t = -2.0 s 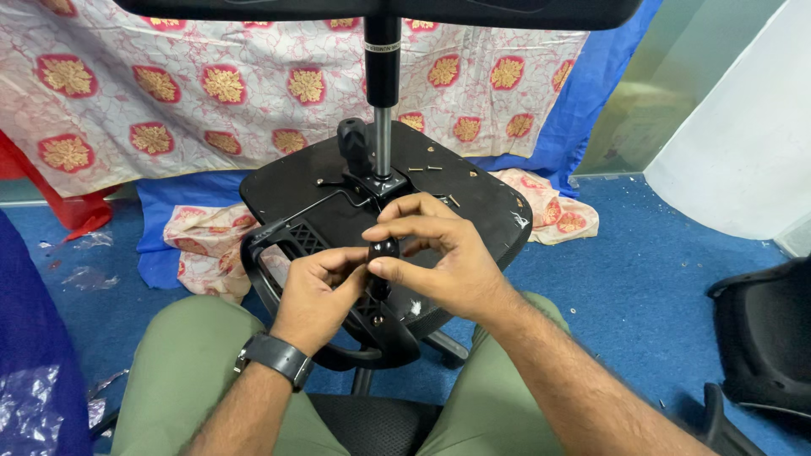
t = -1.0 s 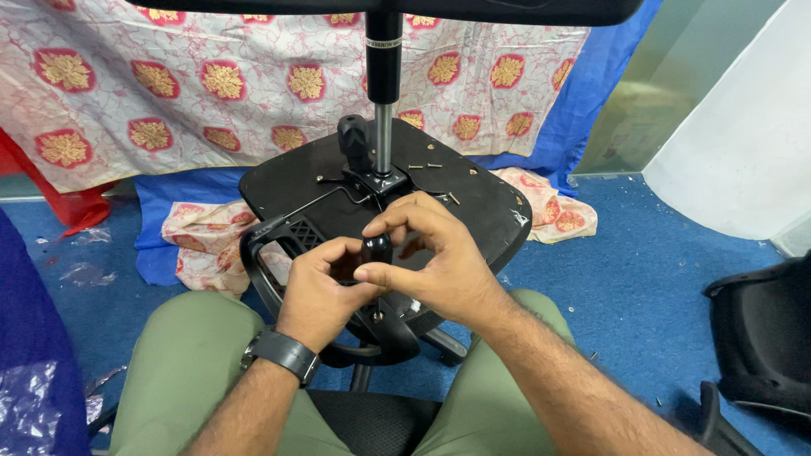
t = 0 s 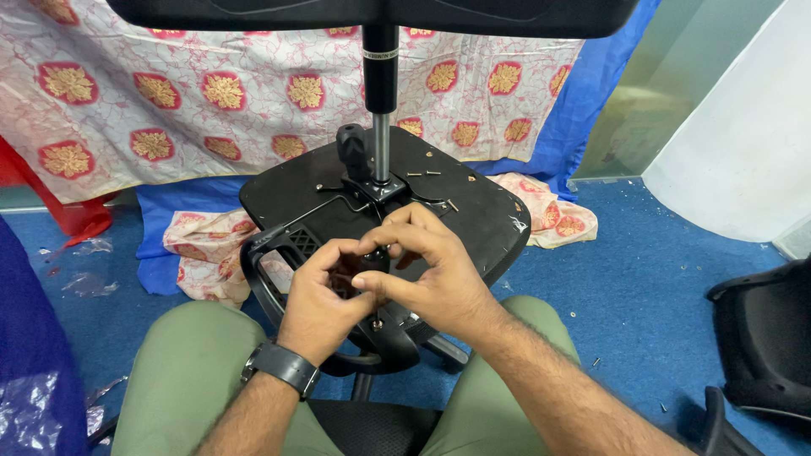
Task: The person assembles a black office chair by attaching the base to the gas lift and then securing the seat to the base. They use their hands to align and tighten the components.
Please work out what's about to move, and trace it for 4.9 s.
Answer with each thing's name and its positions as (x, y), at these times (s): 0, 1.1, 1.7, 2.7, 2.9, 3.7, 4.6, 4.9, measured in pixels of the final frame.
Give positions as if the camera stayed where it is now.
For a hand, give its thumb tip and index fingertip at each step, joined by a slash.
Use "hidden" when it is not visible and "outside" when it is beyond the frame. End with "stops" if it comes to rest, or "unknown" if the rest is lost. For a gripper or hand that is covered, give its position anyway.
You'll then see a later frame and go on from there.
black-handled screwdriver: (375, 269) (382, 259) (384, 254) (379, 262) (382, 257) (379, 262) (376, 261) (377, 252)
right hand: (360, 285)/(362, 245) (383, 267)/(370, 234) (380, 260)/(385, 224) (370, 273)/(378, 233) (379, 264)/(385, 231) (364, 274)/(375, 240) (368, 275)/(367, 237) (373, 263)/(374, 220)

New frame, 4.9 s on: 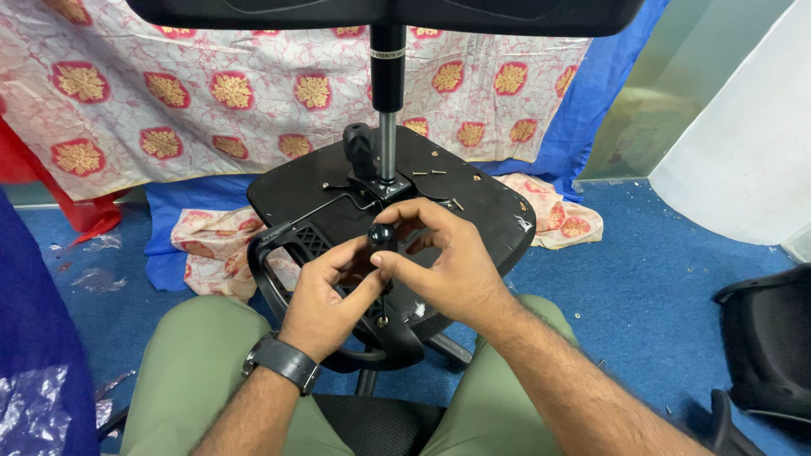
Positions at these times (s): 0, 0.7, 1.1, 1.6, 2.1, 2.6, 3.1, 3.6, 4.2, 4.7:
right hand: (378, 262)/(379, 219) (370, 278)/(375, 238) (382, 262)/(381, 226) (382, 264)/(382, 230) (380, 265)/(381, 226) (374, 266)/(383, 229) (371, 276)/(383, 236) (363, 277)/(378, 249) (370, 278)/(390, 248) (374, 266)/(386, 235)

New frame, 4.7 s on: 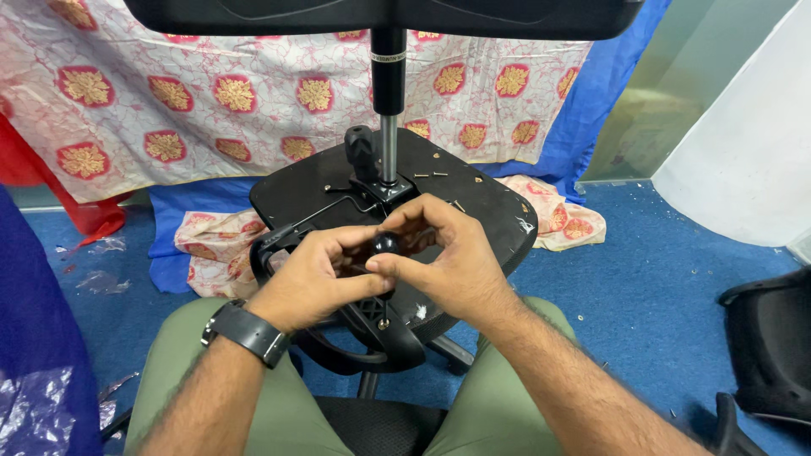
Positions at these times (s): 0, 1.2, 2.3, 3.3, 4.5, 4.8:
black-handled screwdriver: (385, 256) (381, 259) (383, 266) (384, 265) (416, 231) (425, 235)
silver screw: (383, 323) (383, 323) (384, 318) (384, 321) (399, 268) (403, 253)
left hand: (386, 283)/(400, 244) (399, 300)/(401, 270) (390, 317)/(382, 315) (392, 323)/(376, 322) (364, 274)/(356, 267) (354, 279)/(341, 256)
right hand: (375, 267)/(388, 236) (378, 270)/(382, 233) (369, 288)/(366, 251) (374, 285)/(364, 230) (404, 237)/(412, 192) (411, 244)/(418, 198)

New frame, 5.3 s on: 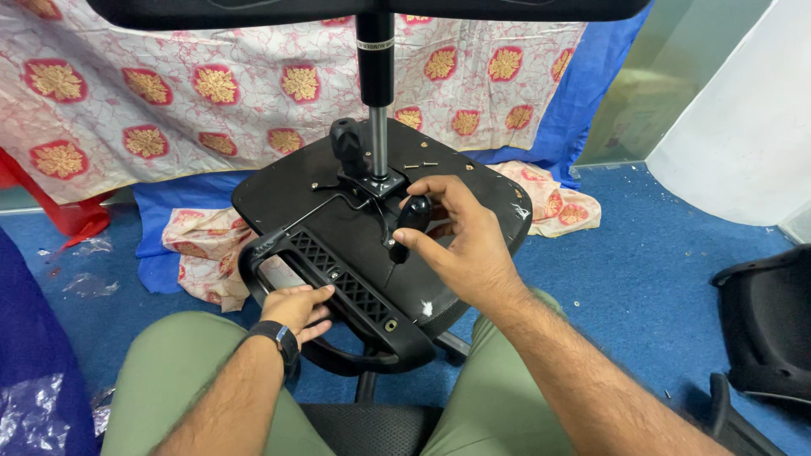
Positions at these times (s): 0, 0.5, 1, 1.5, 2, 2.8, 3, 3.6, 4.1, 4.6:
black office chair with armrest: (376, 212) (363, 216) stops
left hand: (330, 290)/(319, 289) (382, 311)/(370, 323) (416, 303)/(414, 306) (393, 257)/(399, 229) (398, 252)/(400, 225) (397, 250)/(398, 226) (397, 251)/(398, 227) (398, 251)/(393, 225) (402, 254)/(391, 239) (395, 240)/(392, 216)
right hand: (399, 236)/(412, 192) (394, 243)/(410, 201) (406, 243)/(415, 203) (404, 243)/(408, 200) (403, 245)/(401, 201) (402, 245)/(397, 199) (402, 243)/(395, 199) (387, 244)/(387, 206) (370, 228)/(409, 217) (393, 234)/(384, 202)

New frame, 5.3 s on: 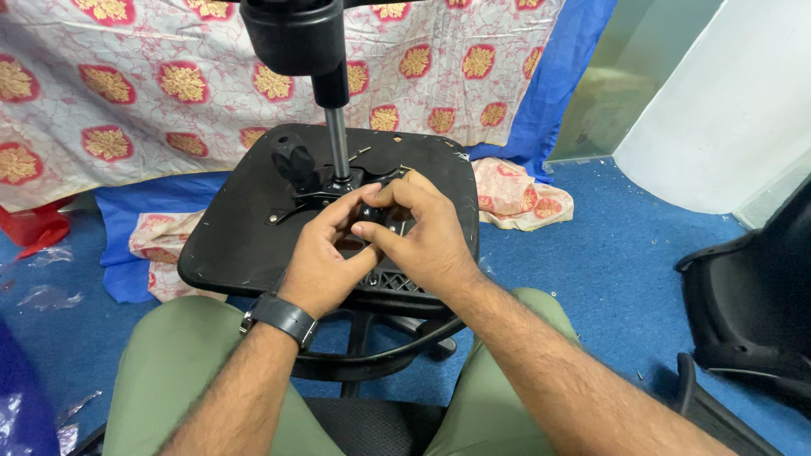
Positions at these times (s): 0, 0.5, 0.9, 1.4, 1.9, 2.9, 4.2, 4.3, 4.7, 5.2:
left hand: (378, 242)/(376, 188) (374, 225)/(365, 196) (402, 232)/(364, 204) (388, 220)/(371, 208) (378, 214)/(381, 197) (385, 216)/(372, 203) (374, 210)/(362, 202) (370, 213)/(372, 197) (388, 218)/(366, 205) (375, 221)/(363, 198)
right hand: (362, 232)/(373, 205) (368, 237)/(369, 197) (370, 238)/(381, 205) (367, 238)/(381, 187) (372, 219)/(383, 193) (370, 222)/(373, 191) (366, 222)/(371, 190) (361, 221)/(370, 193) (367, 231)/(376, 202) (363, 233)/(372, 202)

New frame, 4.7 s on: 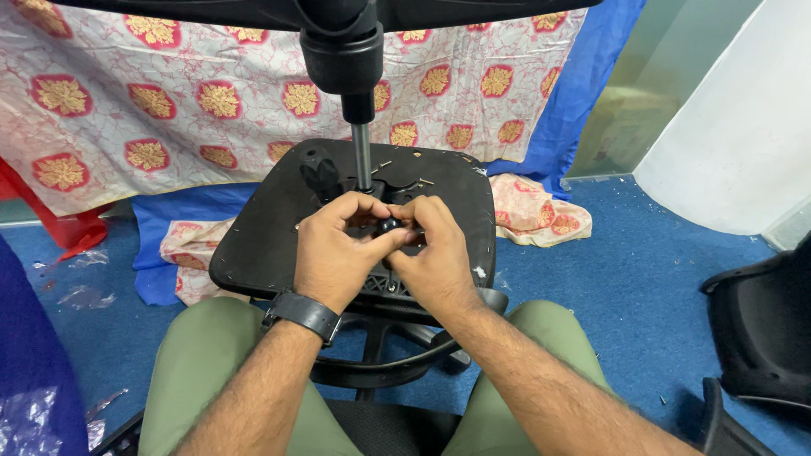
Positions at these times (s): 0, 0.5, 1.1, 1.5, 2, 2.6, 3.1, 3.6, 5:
left hand: (407, 231)/(386, 217) (395, 233)/(383, 211) (384, 228)/(384, 212) (397, 232)/(381, 229) (389, 227)/(384, 211) (380, 235)/(373, 192) (382, 235)/(379, 193) (394, 248)/(386, 190) (388, 247)/(372, 205)
right hand: (386, 242)/(396, 215) (382, 245)/(392, 215) (383, 240)/(395, 198) (383, 237)/(391, 208) (386, 236)/(393, 198) (385, 233)/(380, 206) (367, 238)/(379, 221) (384, 231)/(392, 218) (363, 249)/(379, 227)

